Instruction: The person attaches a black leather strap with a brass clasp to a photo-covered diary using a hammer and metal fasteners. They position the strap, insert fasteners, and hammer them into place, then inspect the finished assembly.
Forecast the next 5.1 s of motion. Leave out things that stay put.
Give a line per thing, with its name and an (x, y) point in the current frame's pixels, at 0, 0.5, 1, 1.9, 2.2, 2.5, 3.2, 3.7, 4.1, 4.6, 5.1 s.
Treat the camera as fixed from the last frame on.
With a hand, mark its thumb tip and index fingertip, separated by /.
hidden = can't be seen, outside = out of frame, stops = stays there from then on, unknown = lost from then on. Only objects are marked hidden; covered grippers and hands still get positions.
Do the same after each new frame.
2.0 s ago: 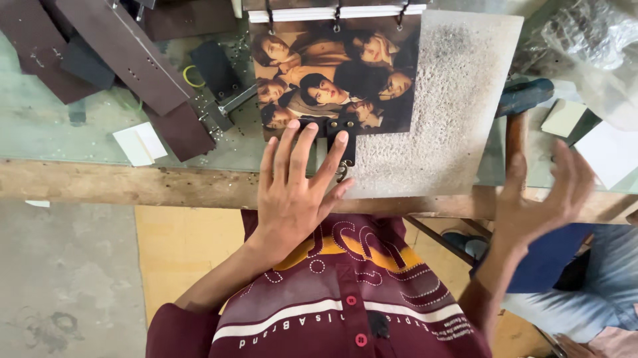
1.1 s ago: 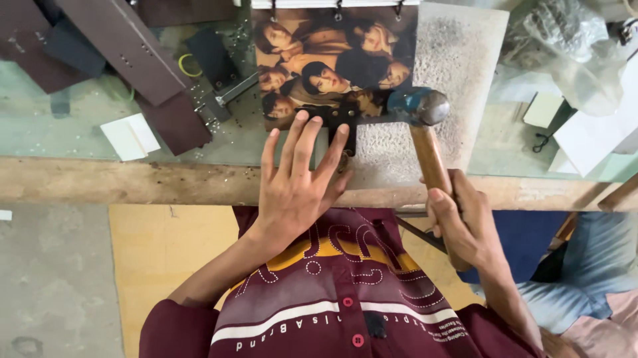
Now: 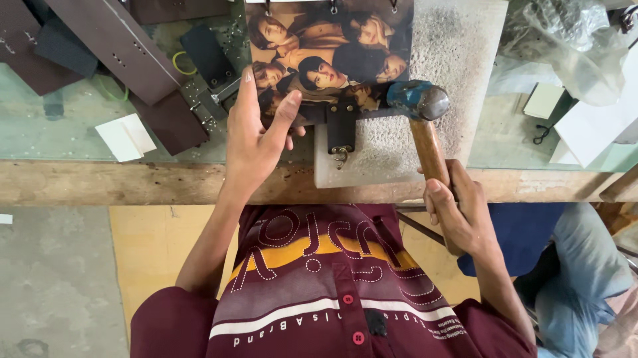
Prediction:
photo-covered diary with black strap: (330, 54) (331, 53) (336, 56) (338, 51) (347, 52) (346, 51) (337, 51) (341, 46) (340, 17) outside outside
blue-headed hammer with wooden handle: (428, 147) (406, 158) (458, 188) (383, 153) (439, 175) (427, 166) (419, 169) (452, 147) (516, 148) outside outside
left hand: (297, 94)/(282, 68) (294, 91)/(283, 74) (298, 94)/(288, 78) (302, 93)/(288, 82) (307, 98)/(291, 74) (307, 97)/(289, 75) (300, 95)/(285, 82) (301, 93)/(271, 63) (298, 129)/(352, 108) (350, 41)/(377, 26) (150, 7)/outside
right hand: (432, 178)/(422, 172) (416, 195)/(416, 190) (442, 214)/(442, 174) (404, 194)/(407, 195) (408, 189)/(410, 188) (425, 201)/(425, 190) (417, 202)/(422, 186) (445, 186)/(449, 182) (495, 174)/(517, 178) (501, 118)/(565, 75) outside

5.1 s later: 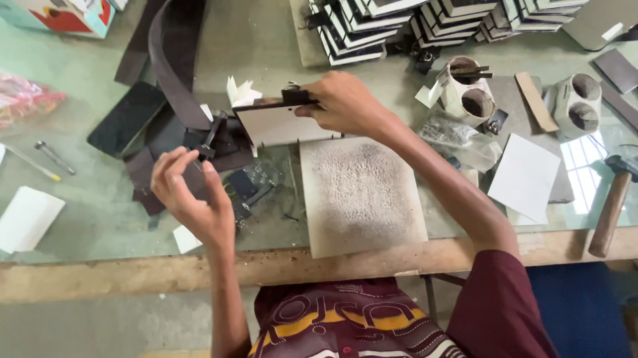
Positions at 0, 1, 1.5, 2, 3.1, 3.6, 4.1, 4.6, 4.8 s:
photo-covered diary with black strap: (287, 119) (363, 190) (351, 183) (325, 189) (342, 186) (355, 182) (351, 181) (351, 176) (349, 184)
left hand: (204, 164)/(192, 158) (309, 169)/(285, 144) (283, 182)/(275, 163) (309, 199)/(310, 193) (315, 184)/(332, 188) (323, 195)/(325, 182) (326, 195)/(324, 181) (347, 212)/(334, 182) (368, 237)/(352, 192)
right hand: (298, 110)/(307, 109) (378, 223)/(402, 213) (379, 209)/(379, 191) (371, 250)/(380, 221) (365, 261)/(389, 236) (409, 213)/(415, 192) (411, 206)/(410, 190) (412, 232)/(395, 195) (397, 213)/(385, 195)

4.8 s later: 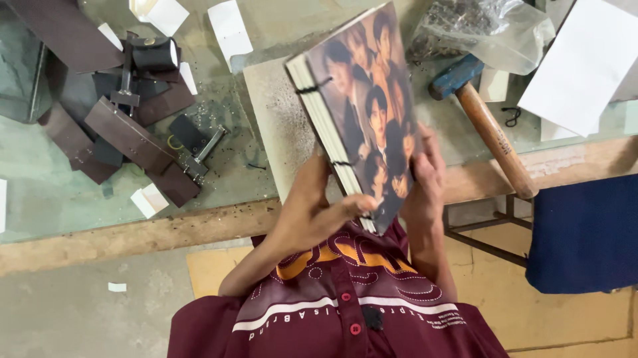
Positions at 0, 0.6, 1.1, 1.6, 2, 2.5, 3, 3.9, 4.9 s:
photo-covered diary with black strap: (357, 117) (364, 132) (364, 134) (358, 120) (330, 144) (329, 160) (352, 173) (324, 197) (336, 213)
left hand: (375, 206)/(357, 136) (366, 211)/(340, 115) (368, 215)/(335, 115) (351, 207)/(335, 130) (320, 166)/(316, 153) (319, 187)/(320, 157) (343, 203)/(333, 169) (299, 219)/(286, 191) (318, 211)/(319, 183)
right hand: (423, 159)/(411, 122) (405, 162)/(387, 122) (404, 160)/(377, 134) (400, 172)/(402, 131) (362, 206)/(413, 156) (365, 226)/(414, 166) (382, 216)/(436, 185) (354, 199)/(380, 160) (355, 193)/(354, 169)

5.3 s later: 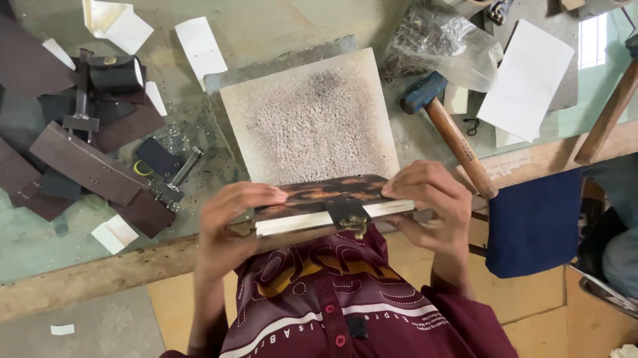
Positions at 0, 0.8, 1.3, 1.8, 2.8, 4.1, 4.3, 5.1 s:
left hand: (286, 226)/(280, 201) (306, 246)/(279, 211) (306, 245)/(282, 208) (294, 243)/(263, 198) (280, 238)/(246, 222) (279, 243)/(246, 221) (279, 238)/(247, 223) (288, 235)/(260, 224)
right hand: (391, 219)/(393, 197) (372, 227)/(416, 166) (386, 221)/(424, 165) (399, 225)/(429, 191) (404, 224)/(414, 204) (403, 220)/(416, 205) (403, 216)/(416, 201) (401, 225)/(404, 224)

